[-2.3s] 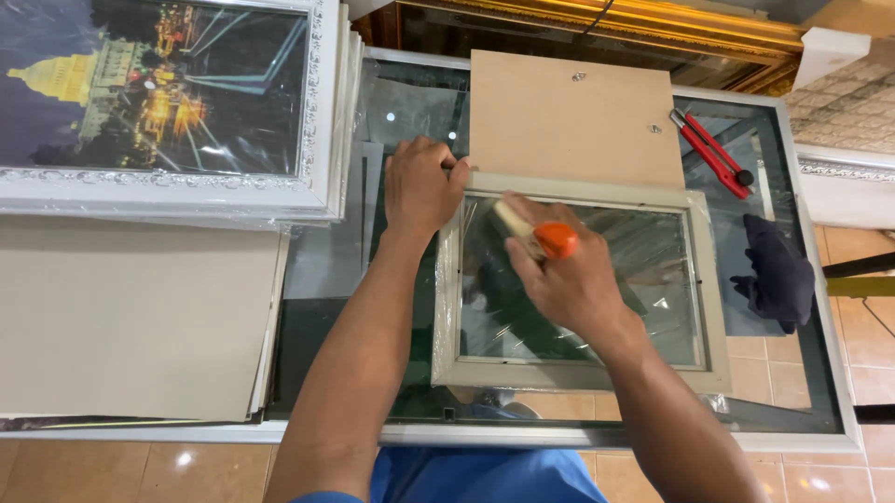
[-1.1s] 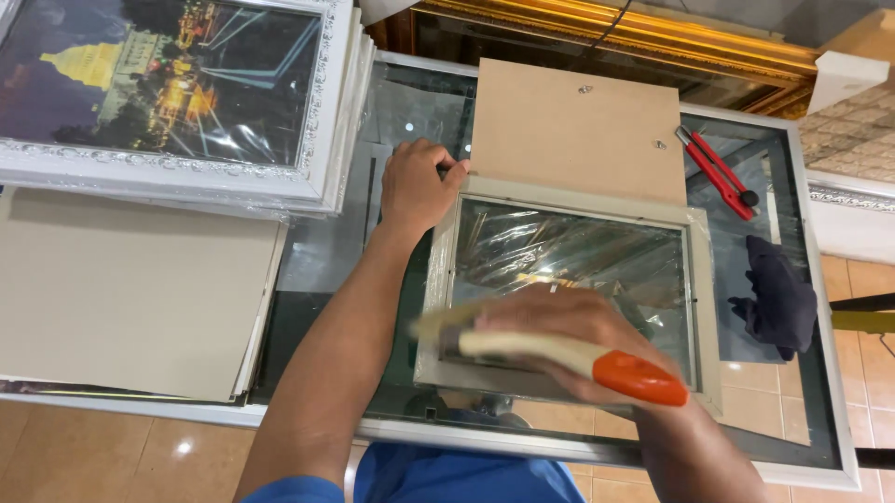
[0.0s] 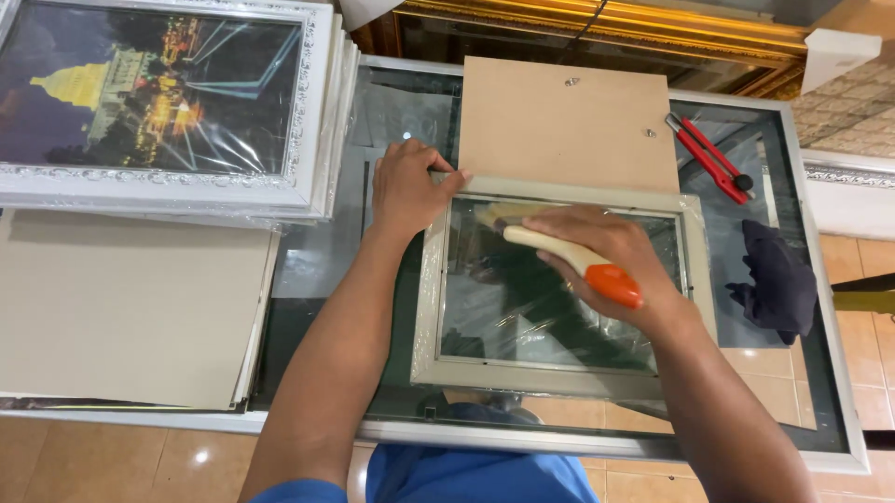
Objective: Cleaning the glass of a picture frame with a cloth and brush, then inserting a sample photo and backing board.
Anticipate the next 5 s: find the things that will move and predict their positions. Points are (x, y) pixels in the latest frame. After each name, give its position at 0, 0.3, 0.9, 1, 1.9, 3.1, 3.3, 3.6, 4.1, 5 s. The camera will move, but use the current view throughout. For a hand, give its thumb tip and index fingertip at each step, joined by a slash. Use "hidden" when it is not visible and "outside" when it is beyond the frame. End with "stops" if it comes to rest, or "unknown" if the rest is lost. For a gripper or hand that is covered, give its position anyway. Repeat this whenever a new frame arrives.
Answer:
wide paintbrush with orange-tipped handle: (545, 243) (573, 339) (612, 284) (603, 249) (642, 340) (574, 252) (527, 266) (516, 223) (631, 224) (440, 363)
left hand: (464, 179)/(449, 183) (462, 177)/(443, 183) (460, 180)/(441, 187) (461, 179)/(442, 187) (459, 178)/(438, 185) (534, 201)/(525, 163) (537, 231)/(531, 208) (501, 205)/(490, 185) (622, 219)/(614, 204) (429, 401)/(409, 403)
right hand: (539, 271)/(521, 245) (571, 361)/(541, 338) (605, 304)/(580, 279) (600, 272)/(584, 238) (642, 357)/(605, 332) (575, 275)/(592, 206) (615, 242)/(642, 184) (682, 204)/(675, 185) (697, 197)/(673, 177) (668, 210)/(666, 193)

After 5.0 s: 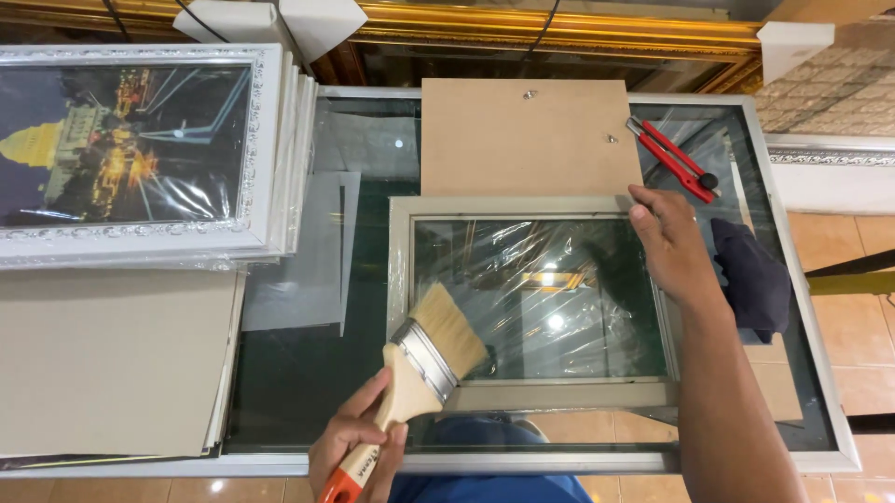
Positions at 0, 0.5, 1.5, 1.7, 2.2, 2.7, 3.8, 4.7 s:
wide paintbrush with orange-tipped handle: (406, 391) (505, 313) (480, 280) (556, 218) (770, 129) (733, 142) stops
dark navy cloth: (752, 279) (752, 279) (752, 279) (752, 279) (752, 279) (722, 264) (531, 234) (420, 271)
left hand: (401, 429)/(380, 433) (502, 322)/(491, 308) (454, 282)/(453, 248) (441, 222)/(421, 180) (415, 222)/(413, 188) (395, 210)/(389, 188) (414, 212)/(405, 194) (416, 212)/(407, 194)
right hand: (634, 211)/(633, 193) (638, 200)/(627, 184) (508, 357)/(506, 246) (547, 301)/(578, 201) (747, 184)/(800, 128) (711, 268)/(741, 237) (531, 262)/(544, 227) (436, 298)/(430, 276)

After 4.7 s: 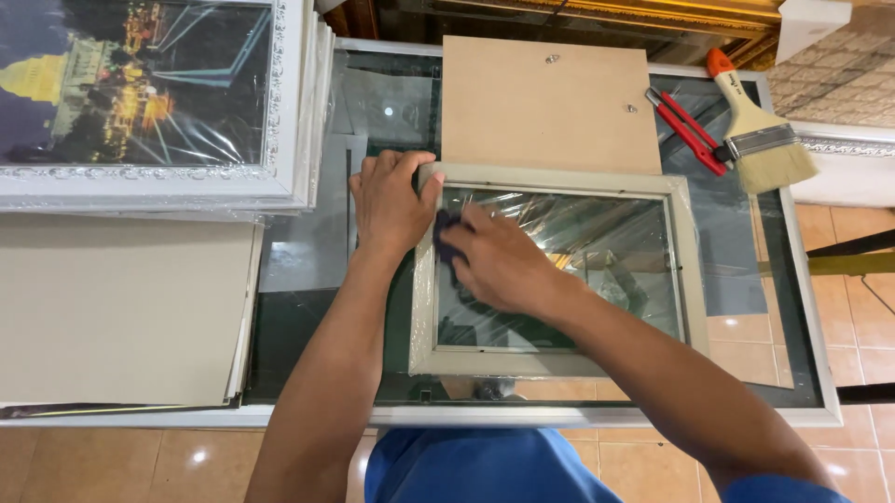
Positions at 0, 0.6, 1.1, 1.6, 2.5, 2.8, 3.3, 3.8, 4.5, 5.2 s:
dark navy cloth: (449, 235) (483, 283) (584, 223) (635, 222) (804, 307) stops
white plastic-wrapped picture frame: (557, 270) (554, 270) (551, 268) (556, 270) (557, 276) (552, 277) (554, 279) (548, 290) (568, 307) (568, 307)
red tulip sample photo sheet: (116, 310) (116, 310) (116, 310) (116, 310) (116, 310) (107, 321) (113, 287) (123, 226) (556, 179) (587, 231)
left hand: (438, 178)/(428, 160) (437, 179)/(425, 160) (435, 179)/(425, 161) (436, 178)/(427, 161) (214, 267)/(188, 235) (39, 304)/outside unknown
right hand: (458, 265)/(451, 243) (499, 310)/(505, 315) (575, 255)/(582, 230) (615, 247)/(621, 225) (641, 211)/(642, 180) (637, 212)/(638, 183) (633, 213)/(637, 186) (627, 219)/(632, 182) (685, 206)/(672, 196) (717, 230)/(707, 202)

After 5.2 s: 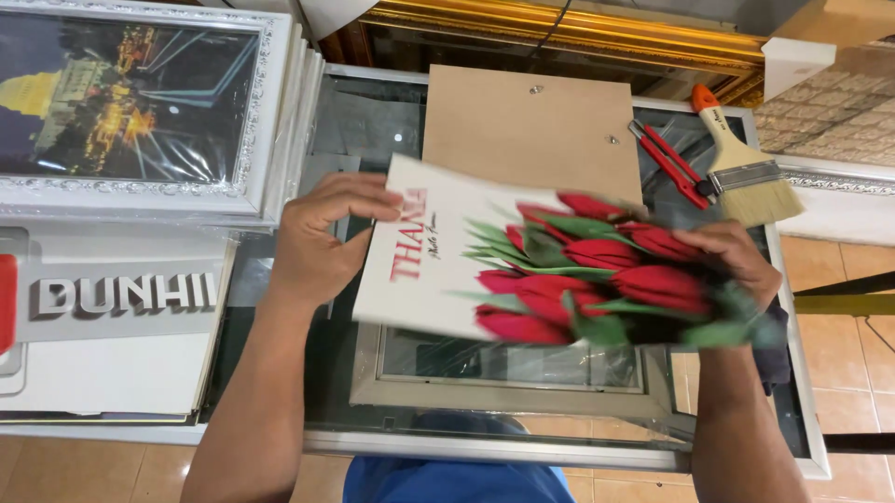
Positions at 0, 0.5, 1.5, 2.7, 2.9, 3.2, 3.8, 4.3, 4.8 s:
white plastic-wrapped picture frame: (510, 349) (510, 349) (505, 314) (517, 324) stops
red tulip sample photo sheet: (552, 261) (509, 306) (505, 315) (519, 315) (519, 315) (519, 315) hidden hidden hidden
brown backing board with metal hangers: (531, 136) (531, 136) (531, 136) (522, 157) (516, 159) (521, 185) (514, 301) (513, 310) (514, 314)
left hand: (395, 236)/(395, 219) (390, 273)/(360, 221) (395, 301)/(364, 216) (430, 230)/(410, 188) (419, 228)/(407, 182) (380, 237)/(376, 199) (366, 409)/(368, 361) (385, 411)/(379, 368) (419, 408)/(396, 355)
right hand: (694, 264)/(683, 236) (652, 271)/(656, 251) (622, 295)/(642, 234) (618, 230)/(629, 199) (644, 221)/(641, 196) (736, 236)/(708, 218) (729, 410)/(694, 378) (698, 425)/(677, 373) (628, 418)/(641, 365)

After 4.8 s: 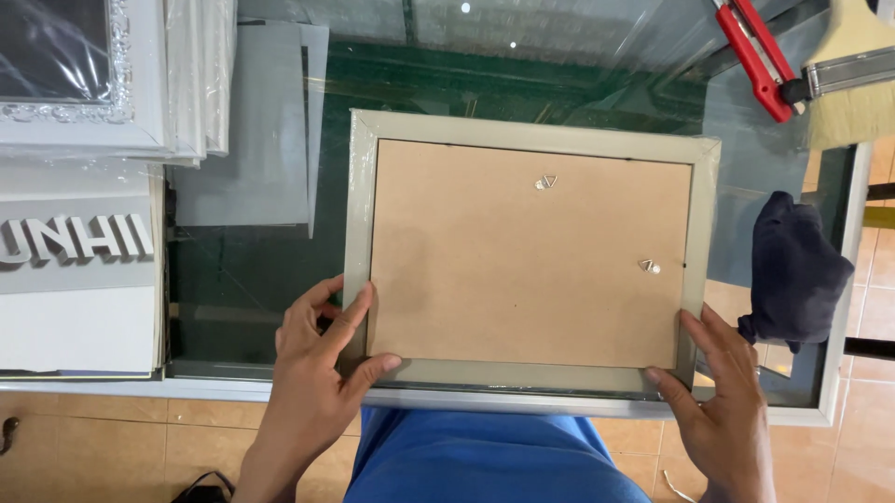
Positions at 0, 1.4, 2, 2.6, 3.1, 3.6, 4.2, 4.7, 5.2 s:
white plastic-wrapped picture frame: (529, 254) (520, 235) (521, 233) (523, 233) (524, 234) (525, 240) (521, 229) (522, 226) (525, 218)
brown backing board with metal hangers: (529, 254) (520, 237) (521, 235) (524, 236) (525, 235) (525, 240) (521, 229) (522, 226) (525, 218)
left hand: (399, 359)/(373, 293) (430, 123)/(435, 118) (347, 222)/(336, 227) (366, 236)/(368, 231) (408, 337)/(408, 323) (412, 263)/(406, 270) (421, 111)/(427, 99) (383, 150)/(382, 135) (356, 220)/(334, 231)
right hand: (649, 378)/(680, 321) (647, 141)/(654, 135) (692, 246)/(708, 259) (670, 262)/(689, 261) (623, 356)/(623, 348) (648, 277)/(648, 271) (650, 138)/(654, 130) (678, 176)/(689, 175) (696, 238)/(705, 247)

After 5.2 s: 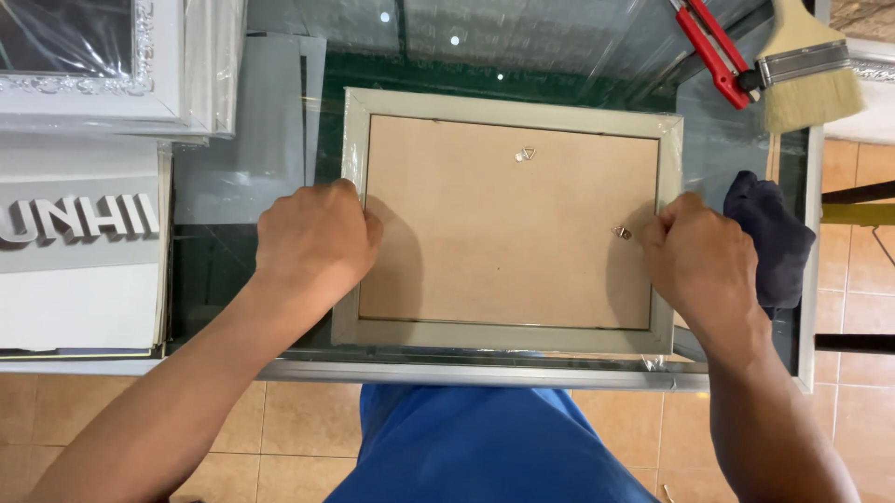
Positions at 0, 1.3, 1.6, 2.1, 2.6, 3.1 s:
white plastic-wrapped picture frame: (509, 222) (509, 222) (506, 225) (456, 218) (564, 63) (538, 162)
brown backing board with metal hangers: (509, 222) (509, 222) (506, 225) (456, 218) (564, 63) hidden
left hand: (357, 220)/(337, 232) (400, 319)/(397, 327) (386, 243)/(361, 227) (319, 225)/(256, 201) (354, 120)/(268, 64) (302, 104)/(277, 142)
right hand: (661, 229)/(670, 238) (613, 323)/(617, 333) (646, 254)/(689, 224) (617, 237)/(650, 218) (732, 150)/(827, 98) (785, 141)/(811, 167)

